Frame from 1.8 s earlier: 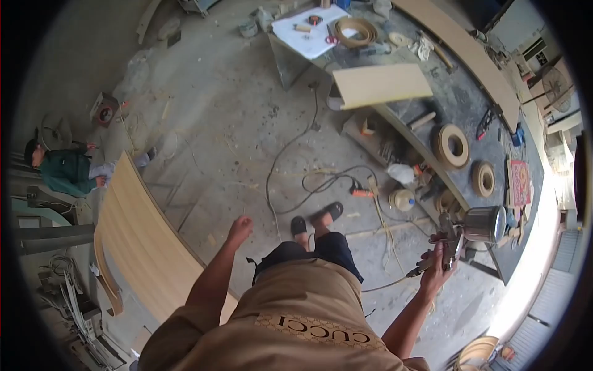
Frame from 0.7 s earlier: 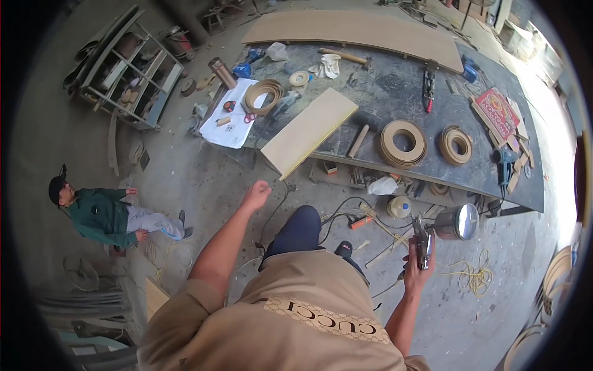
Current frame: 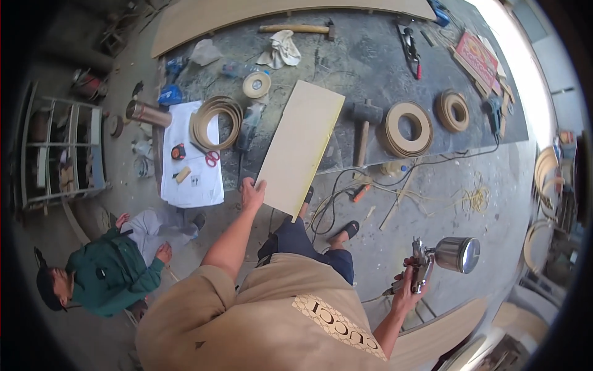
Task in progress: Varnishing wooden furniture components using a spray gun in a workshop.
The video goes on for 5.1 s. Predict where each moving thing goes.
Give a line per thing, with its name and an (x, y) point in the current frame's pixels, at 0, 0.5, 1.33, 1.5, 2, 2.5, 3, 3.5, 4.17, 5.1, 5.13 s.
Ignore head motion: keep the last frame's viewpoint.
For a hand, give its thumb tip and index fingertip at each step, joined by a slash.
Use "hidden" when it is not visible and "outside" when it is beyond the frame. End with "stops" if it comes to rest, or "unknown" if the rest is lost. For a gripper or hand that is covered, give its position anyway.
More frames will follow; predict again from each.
metal spray gun with cup: (437, 258) (412, 297) (394, 330) (396, 321) (357, 354) (254, 353) (214, 333) (228, 323) (228, 316) (229, 310) (229, 310)
small rectangular wooden board: (299, 147) (312, 163) (350, 182) (332, 170) (387, 196) (381, 337) outside outside (257, 368) stops
left hand: (265, 182)/(251, 179) (277, 185)/(272, 183) (303, 160)/(319, 160) (306, 132)/(310, 132) (382, 149)/(393, 144) (380, 339)/(389, 335) outside outside stops
right hand: (411, 266)/(429, 254) (389, 300)/(407, 293) (377, 325)/(392, 323) (380, 315)/(394, 313) (353, 340)/(360, 350) (262, 345)/(259, 352) (228, 336)/(219, 333) (240, 330)/(232, 323) (237, 321)/(230, 316) (238, 316)/(232, 311) (238, 316)/(232, 311)

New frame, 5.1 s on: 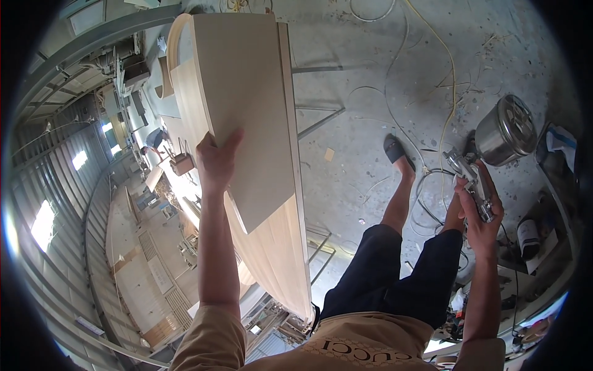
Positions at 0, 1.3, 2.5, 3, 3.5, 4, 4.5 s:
metal spray gun with cup: (480, 161) (382, 68) (391, 72) (401, 72) (414, 60) (414, 89) (429, 43)
left hand: (239, 131)/(229, 141) (239, 131)/(231, 131) (233, 129)/(224, 130) stops
right hand: (463, 193)/(473, 166) (391, 112)/(384, 82) (398, 114)/(389, 84) (407, 114)/(399, 79) (421, 103)/(415, 65) (425, 138)/(417, 102) (434, 79)/(428, 42)

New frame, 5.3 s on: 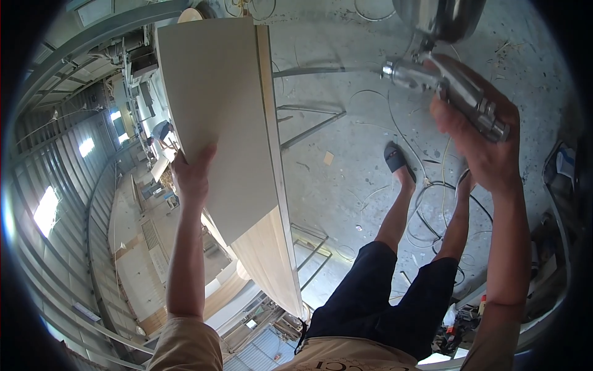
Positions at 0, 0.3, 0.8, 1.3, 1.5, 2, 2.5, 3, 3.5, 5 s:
metal spray gun with cup: (434, 58) (431, 51) (400, 119) (409, 100) (433, 76) (396, 136) (419, 102) (393, 152) (397, 143) (392, 158)
right hand: (438, 111)/(435, 61) (434, 102)/(432, 54) (407, 182)/(399, 142) (415, 162)/(411, 114) (431, 134)/(431, 84) (404, 200)/(397, 159) (420, 168)/(417, 118) (398, 213)/(394, 171) (402, 206)/(397, 165) (396, 219)/(391, 180)

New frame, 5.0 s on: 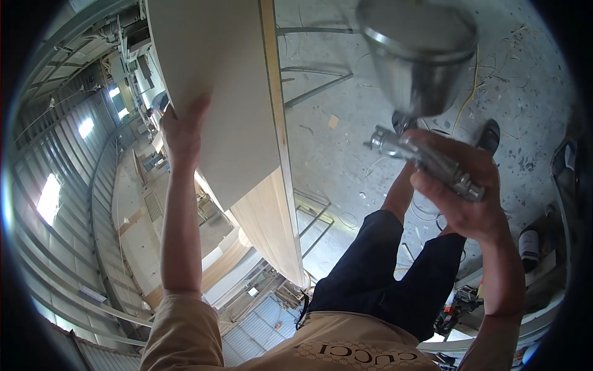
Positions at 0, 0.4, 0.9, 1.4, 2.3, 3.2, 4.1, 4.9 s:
metal spray gun with cup: (414, 113) (390, 156) (423, 116) (416, 117) (471, 2) (414, 135) (464, 218) (407, 247)
small rectangular wooden board: (217, 85) (219, 87) (219, 88) (217, 84) (217, 79) (223, 79) (226, 136) (255, 181)
left hand: (207, 95)/(198, 97) (206, 94)/(199, 98) (206, 94)/(198, 96) (205, 96)/(199, 96) (208, 100)/(201, 100) (209, 94)/(204, 95) (210, 137)/(201, 124) (254, 200)/(245, 193)
right hand: (417, 185)/(412, 138) (400, 215)/(393, 178) (420, 180)/(417, 139) (416, 181)/(414, 139) (478, 45)/(469, 5) (413, 197)/(409, 155) (445, 258)/(456, 224) (393, 273)/(402, 252)

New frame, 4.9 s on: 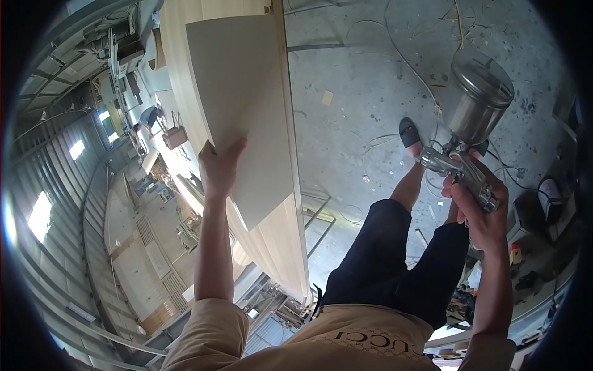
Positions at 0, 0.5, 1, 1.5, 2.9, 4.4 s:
metal spray gun with cup: (461, 141) (466, 143) (466, 141) (459, 143) (442, 134) (435, 89)
right hand: (456, 186)/(456, 156) (458, 188)/(460, 158) (459, 182)/(459, 152) (454, 185)/(455, 156) (436, 184)/(437, 149) (437, 142)/(433, 101)

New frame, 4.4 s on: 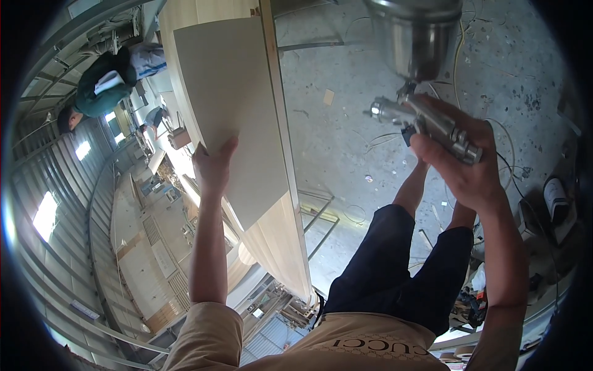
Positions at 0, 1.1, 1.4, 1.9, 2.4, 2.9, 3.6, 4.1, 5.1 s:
metal spray gun with cup: (413, 85) (411, 87) (418, 42) (434, 28) (411, 71) (391, 144) (422, 51) (448, 22) (378, 137)
small rectangular wooden board: (233, 117) (225, 105) (225, 105) (225, 108) (220, 100) (217, 101) (217, 104) (224, 110) (219, 110)
left hand: (235, 138)/(221, 135) (223, 123)/(212, 122) (226, 125)/(213, 124) (225, 128)/(213, 126) (220, 121)/(207, 120) (216, 119)/(204, 119) (218, 124)/(206, 124) (223, 132)/(211, 130) (219, 128)/(207, 127)
right hand: (416, 141)/(413, 99) (421, 147)/(412, 105) (427, 98)/(418, 56) (436, 69)/(427, 32) (420, 138)/(414, 93) (402, 202)/(396, 161) (429, 115)/(420, 74) (450, 55)/(439, 23) (392, 200)/(384, 157)

